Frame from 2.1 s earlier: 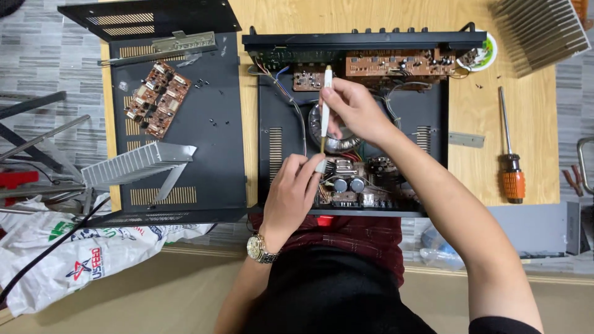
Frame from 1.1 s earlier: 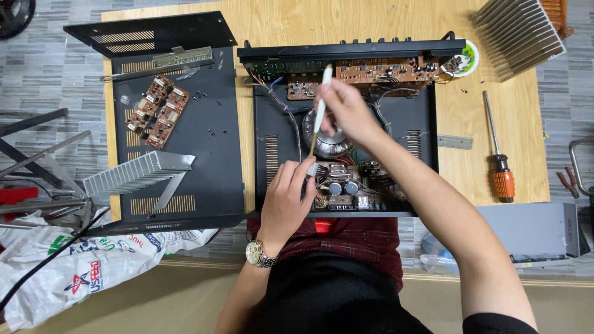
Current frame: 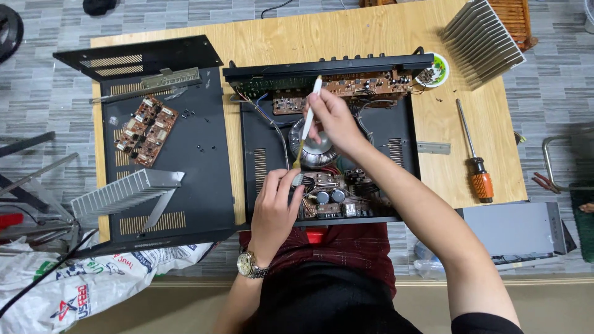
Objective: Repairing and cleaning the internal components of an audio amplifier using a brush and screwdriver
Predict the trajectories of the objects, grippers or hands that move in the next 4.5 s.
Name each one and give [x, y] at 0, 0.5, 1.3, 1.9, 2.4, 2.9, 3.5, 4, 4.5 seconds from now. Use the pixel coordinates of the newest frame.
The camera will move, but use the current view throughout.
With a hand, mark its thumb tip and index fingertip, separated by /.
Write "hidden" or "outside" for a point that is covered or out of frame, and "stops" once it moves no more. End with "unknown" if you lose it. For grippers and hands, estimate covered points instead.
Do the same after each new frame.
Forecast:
white and yellow toothbrush: [308, 121] [298, 135] [312, 121] [294, 139] [291, 146] [293, 138] [283, 138] stops
right hand: [311, 95]/[303, 108] [299, 111]/[294, 125] [313, 97]/[306, 111] [296, 114]/[292, 129] [288, 122]/[287, 136] [290, 117]/[286, 128] [284, 119]/[278, 129] stops

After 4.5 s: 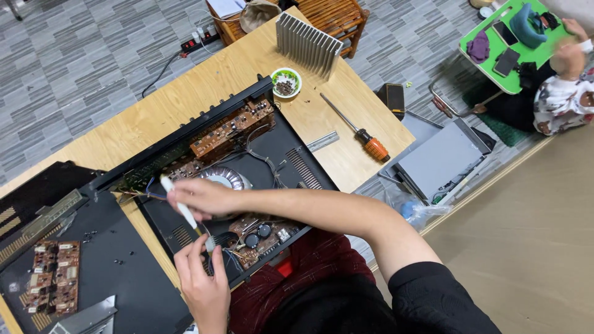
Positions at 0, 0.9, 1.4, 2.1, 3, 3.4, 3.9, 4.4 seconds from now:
white and yellow toothbrush: [185, 212] [186, 216] [188, 216] [190, 213] [187, 211] [192, 209] [191, 206] [192, 200]

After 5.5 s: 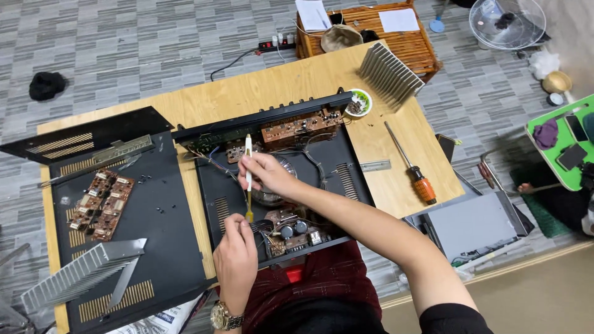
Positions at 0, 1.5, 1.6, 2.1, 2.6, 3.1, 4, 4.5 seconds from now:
white and yellow toothbrush: [249, 177] [253, 176] [250, 180] [254, 173] [260, 168] [236, 164] [162, 213] [201, 184]
left hand: [244, 225]/[244, 223] [247, 223]/[248, 226] [248, 223]/[249, 226] [248, 223]/[250, 229] [248, 223]/[250, 228] [238, 220]/[241, 211] [165, 230]/[162, 237] [197, 194]/[191, 193]
right hand: [243, 159]/[244, 174] [247, 155]/[249, 171] [244, 160]/[246, 175] [249, 152]/[249, 168] [255, 145]/[254, 161] [245, 157]/[233, 164] [237, 211]/[229, 199] [239, 212]/[234, 193]

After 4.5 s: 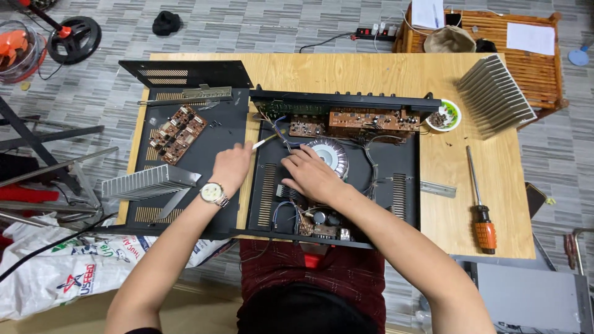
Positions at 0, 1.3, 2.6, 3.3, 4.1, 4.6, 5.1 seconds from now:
white and yellow toothbrush: [259, 144] [269, 140] [279, 127] [274, 137] [282, 139] [278, 142] [269, 141]
left hand: [252, 151]/[248, 149] [268, 148]/[260, 144] [267, 135]/[268, 132] [263, 145]/[267, 135] [273, 151]/[280, 139] [271, 151]/[274, 146] [261, 150]/[262, 148]

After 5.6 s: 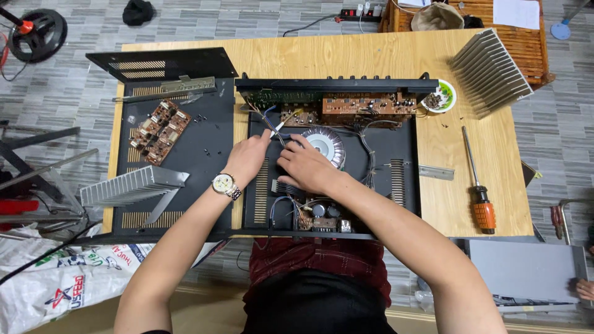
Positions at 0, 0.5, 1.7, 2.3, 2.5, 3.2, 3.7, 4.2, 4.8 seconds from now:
white and yellow toothbrush: [275, 131] [268, 132] [261, 133] [272, 121] [280, 122] [279, 123] [287, 115] [284, 115] [277, 124]
left hand: [268, 141]/[268, 138] [259, 141]/[261, 137] [251, 137]/[248, 145] [266, 125]/[263, 126] [268, 127]/[269, 128] [265, 129]/[267, 132] [277, 120]/[277, 121] [270, 119]/[271, 119] [262, 127]/[265, 125]

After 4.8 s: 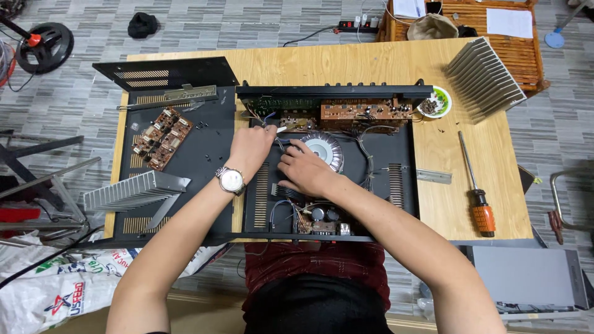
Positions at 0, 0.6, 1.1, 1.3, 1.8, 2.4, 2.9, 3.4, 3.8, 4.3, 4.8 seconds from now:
white and yellow toothbrush: [278, 131] [275, 132] [205, 157] [239, 184] [392, 209] [351, 157] [347, 160] [331, 167] [335, 161] stops
left hand: [263, 134]/[266, 132] [261, 134]/[263, 133] [197, 188]/[196, 178] [232, 210]/[224, 206] [315, 230]/[315, 226] [297, 205]/[294, 206] stops
right hand: [279, 184]/[283, 168] [279, 184]/[285, 169] [266, 172]/[261, 164] [255, 218]/[247, 199] [368, 206]/[353, 202] [364, 180]/[357, 153] [364, 182]/[352, 161] [356, 188]/[337, 167] [356, 187]/[339, 165] [354, 183]/[338, 163] [354, 183]/[339, 165]

